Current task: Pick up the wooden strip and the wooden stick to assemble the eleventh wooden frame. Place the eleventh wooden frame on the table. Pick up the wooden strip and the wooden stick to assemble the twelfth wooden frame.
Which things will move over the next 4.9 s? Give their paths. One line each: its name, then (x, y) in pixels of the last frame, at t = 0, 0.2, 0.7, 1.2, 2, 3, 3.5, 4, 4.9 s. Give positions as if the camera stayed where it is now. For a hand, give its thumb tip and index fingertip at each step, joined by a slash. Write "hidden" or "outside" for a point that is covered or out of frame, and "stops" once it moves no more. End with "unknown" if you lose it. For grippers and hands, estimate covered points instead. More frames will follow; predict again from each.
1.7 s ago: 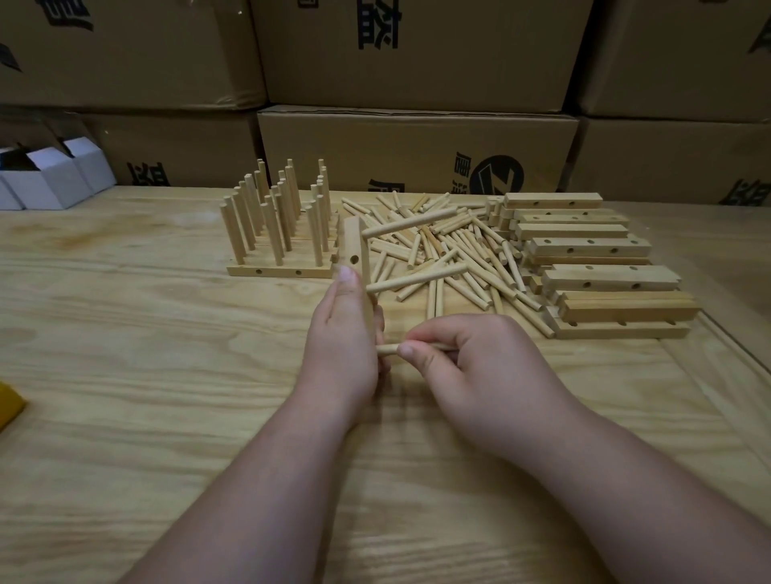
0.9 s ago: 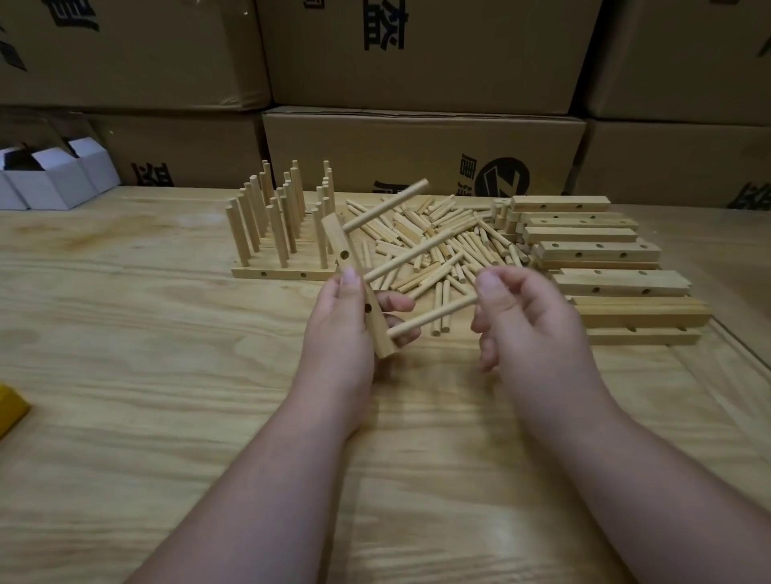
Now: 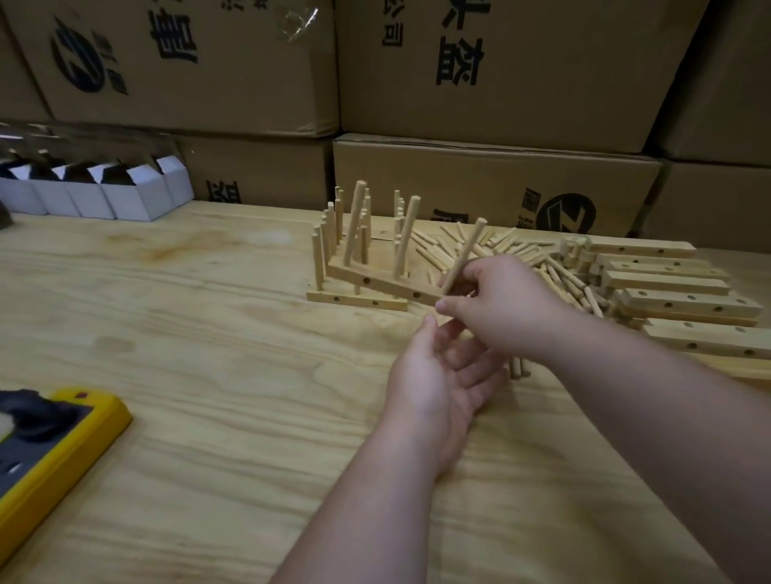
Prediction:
wooden strip with pegs: (385, 284) (364, 313) (349, 309) (355, 309) stops
wooden stick: (464, 255) (414, 272) (398, 279) stops
darker wooden strip with holes: (729, 367) (729, 367) (729, 367) (729, 367) (729, 367) (668, 342) (641, 397) (539, 347) (477, 361)
left hand: (433, 314)/(474, 317) (418, 312)/(462, 309) (408, 310)/(457, 308) (423, 299)/(467, 296) (468, 313)/(501, 326) (485, 323)/(513, 311) (572, 381)/(572, 357) (563, 376)/(553, 352) (485, 315)/(523, 330)
right hand: (436, 301)/(437, 295) (413, 313)/(416, 315) (390, 316)/(402, 316) (408, 290)/(415, 294) (689, 373)/(669, 350) (666, 347)/(669, 324) (677, 321)/(680, 300) (619, 343)/(603, 328) (598, 384)/(595, 364)

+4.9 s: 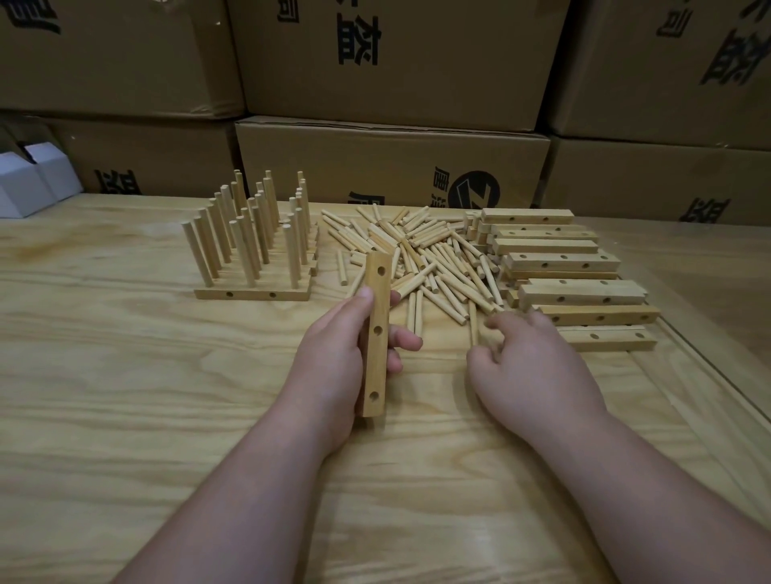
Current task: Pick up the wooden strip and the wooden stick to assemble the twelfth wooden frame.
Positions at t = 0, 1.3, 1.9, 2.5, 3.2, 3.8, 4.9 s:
darker wooden strip with holes: (376, 334) (378, 384) (386, 377) (354, 353) (352, 352) (350, 351) (367, 348)
wooden stick: (473, 325) (453, 335) (460, 328) (382, 266) (381, 264) (376, 260) (411, 274)
wooden stick: (419, 313) (419, 313) (419, 313) (419, 313) (437, 345) (411, 344) (421, 342)
wooden stick: (411, 313) (411, 313) (411, 313) (411, 313) (430, 351) hidden (389, 380)
left hand: (363, 284)/(403, 296) (391, 293)/(419, 301) (401, 320)/(425, 312) (348, 303)/(382, 290) (346, 302)/(380, 286) (345, 301)/(380, 282) (358, 286)/(376, 282)
right hand: (479, 342)/(481, 325) (443, 336)/(438, 331) (459, 325)/(472, 283) (400, 398)/(395, 327) (434, 355)/(443, 339) (424, 358)/(424, 352) (426, 351)/(417, 336)

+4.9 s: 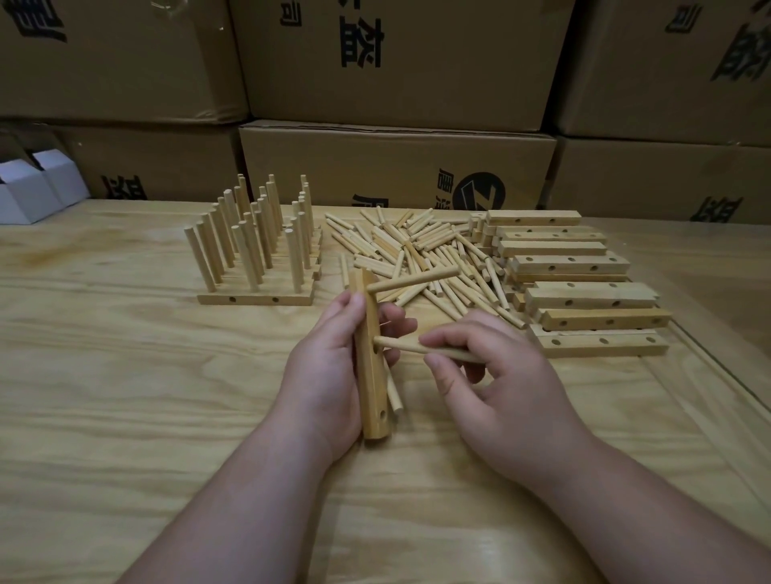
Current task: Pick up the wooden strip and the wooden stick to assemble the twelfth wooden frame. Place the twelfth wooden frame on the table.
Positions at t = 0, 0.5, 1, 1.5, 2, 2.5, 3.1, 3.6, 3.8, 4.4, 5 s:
darker wooden strip with holes: (370, 355) (371, 355) (371, 356) (364, 353) (352, 350) (348, 349) (357, 352) (387, 395) (393, 410) (408, 377) (293, 302)
wooden stick: (414, 278) (421, 281) (409, 276) (365, 257) (359, 262) (356, 262) (342, 259) (413, 295) (432, 310) (471, 293) (334, 249)
wooden stick: (424, 349) (426, 353) (422, 338) (388, 306) (388, 311) (385, 312) (342, 304) (378, 343) (384, 355) (412, 317) (275, 257)
wooden stick: (392, 385) (392, 385) (392, 385) (392, 363) (434, 359) (418, 370) (346, 365) (332, 404) (322, 417) (349, 352) (218, 267)
left hand: (361, 291)/(379, 286) (363, 291)/(382, 278) (354, 290)/(377, 285) (335, 294)/(368, 285) (323, 292)/(352, 291) (317, 295)/(351, 297) (350, 301)/(385, 293) (406, 337)/(455, 356) (425, 348)/(480, 387) (377, 308)/(460, 346) (429, 339)/(441, 373)
right hand: (430, 358)/(421, 342) (431, 353)/(418, 345) (432, 350)/(443, 308) (403, 403)/(377, 377) (442, 357)/(434, 351) (424, 366)/(416, 363) (454, 331)/(439, 341) (452, 345)/(428, 295) (451, 357)/(421, 326) (470, 356)/(449, 324) (349, 296)/(341, 275)

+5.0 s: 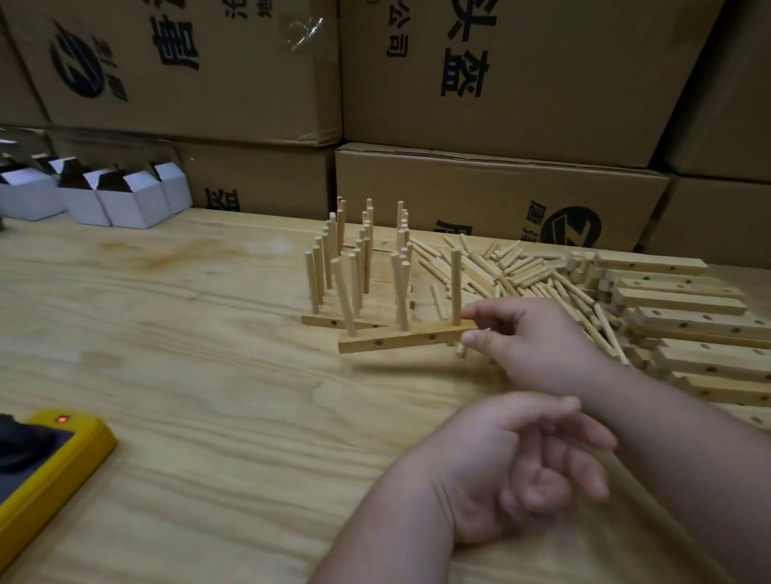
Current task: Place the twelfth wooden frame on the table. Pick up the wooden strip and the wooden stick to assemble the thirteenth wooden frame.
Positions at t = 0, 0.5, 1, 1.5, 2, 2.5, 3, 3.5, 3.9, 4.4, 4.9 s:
darker wooden strip with holes: (407, 337) (361, 344) (349, 334) stops
wooden stick: (457, 288) (410, 304) (398, 303) stops
wooden stick: (400, 293) (363, 301) (353, 297) stops
wooden stick: (343, 297) (314, 300) (306, 294) stops
pale wooden strip with holes: outside outside outside outside outside (757, 437) (674, 435) (623, 388) (576, 390) (513, 394) (508, 419)
wooden stick: hidden hidden hidden hidden hidden (623, 396) (623, 396) (612, 403) (603, 408) (593, 414) (608, 404)
left hand: (584, 407)/(612, 453) (575, 406)/(623, 470) (563, 376)/(617, 437) (527, 375)/(560, 343) (518, 393)/(516, 331) (497, 418)/(523, 350) (494, 374)/(514, 345) (558, 407)/(535, 346) (568, 389)/(552, 358) (486, 336)/(522, 343) (484, 341)/(527, 358)
right hand: (461, 336)/(457, 314) (408, 351)/(413, 340) (395, 336)/(404, 339) (566, 368)/(559, 337) (652, 409)/(674, 372) (650, 428)/(631, 401) (651, 436)/(616, 392) (598, 399)/(591, 374) (631, 365)/(615, 322) (589, 406)/(620, 420) (623, 409)/(609, 397)

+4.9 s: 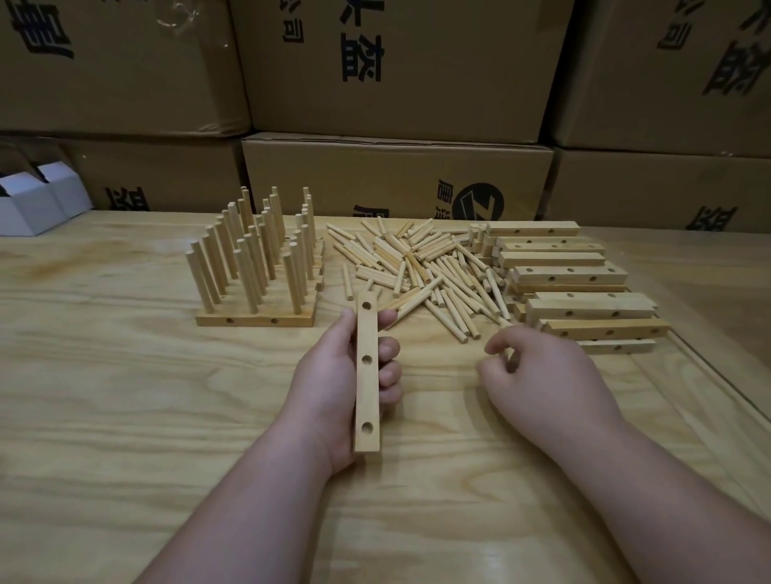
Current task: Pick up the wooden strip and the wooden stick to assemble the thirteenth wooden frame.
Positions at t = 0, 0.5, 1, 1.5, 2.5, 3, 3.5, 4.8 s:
pale wooden strip with holes: (367, 372) (387, 395) (390, 399) (387, 404) (395, 398) (372, 362) (366, 357) (362, 360)
wooden stick: (468, 351) (470, 335) (464, 336) (463, 335) (456, 337) (394, 272) (373, 267) (389, 276)
wooden stick: hidden hidden hidden hidden hidden hidden (451, 345) (433, 338)
left hand: (364, 308)/(403, 320) (392, 317)/(432, 333) (403, 318)/(423, 341) (410, 317)/(426, 350) (409, 308)/(429, 326) (359, 305)/(406, 314) (346, 300)/(392, 303) (356, 311)/(388, 309)
right hand: (492, 356)/(483, 347) (461, 340)/(456, 326) (460, 343)/(457, 324) (455, 342)/(454, 327) (455, 341)/(451, 340) (436, 360)/(437, 315) (452, 359)/(452, 351) (466, 332)/(458, 319)

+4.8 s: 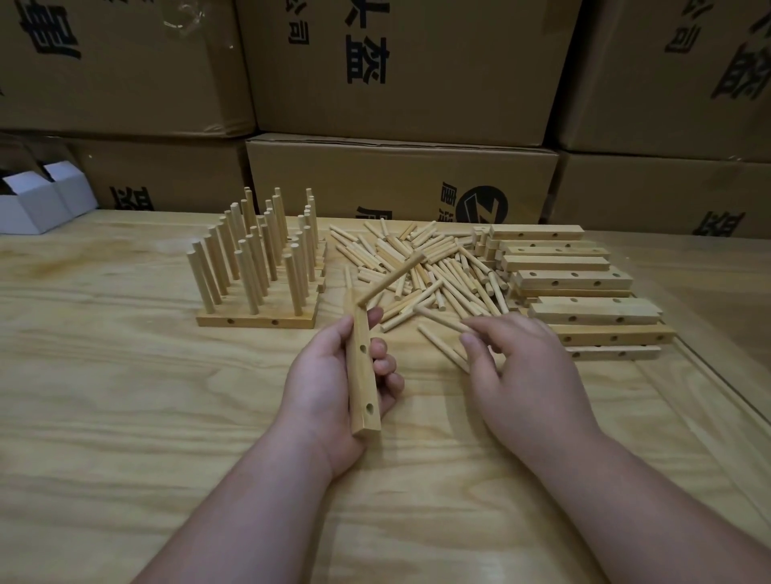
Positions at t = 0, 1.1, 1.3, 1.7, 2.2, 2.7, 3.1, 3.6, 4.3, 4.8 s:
pale wooden strip with holes: (361, 364) (370, 365) (373, 364) (376, 362) (379, 360) (387, 352) (389, 346) (370, 341) (367, 344) (364, 337)
wooden stick: (390, 278) (418, 288) (430, 295) (434, 298) (440, 294) (448, 298) (442, 280) (378, 256) (379, 261) (395, 260)
wooden stick: (452, 323) (423, 354) (429, 354) (432, 354) (433, 352) (441, 349) (445, 339) (394, 296) (400, 306) (411, 307)
wooden stick: (445, 349) (445, 349) (445, 349) (445, 349) (445, 349) (445, 349) (445, 349) (447, 363) (438, 366) (427, 372)
left hand: (356, 313)/(389, 311) (371, 306)/(402, 311) (380, 311)/(407, 312) (390, 314)/(408, 309) (376, 302)/(411, 304) (383, 319)/(411, 331) (371, 314)/(406, 315) (350, 320)/(386, 317) (343, 316)/(377, 308) (345, 307)/(374, 299)
right hand: (468, 336)/(460, 323) (443, 348)/(433, 346) (449, 346)/(438, 348) (454, 343)/(446, 360) (456, 338)/(456, 368) (444, 355)/(436, 339) (445, 342)/(451, 303) (461, 362)/(466, 354) (463, 340)/(454, 327) (419, 384)/(405, 364)

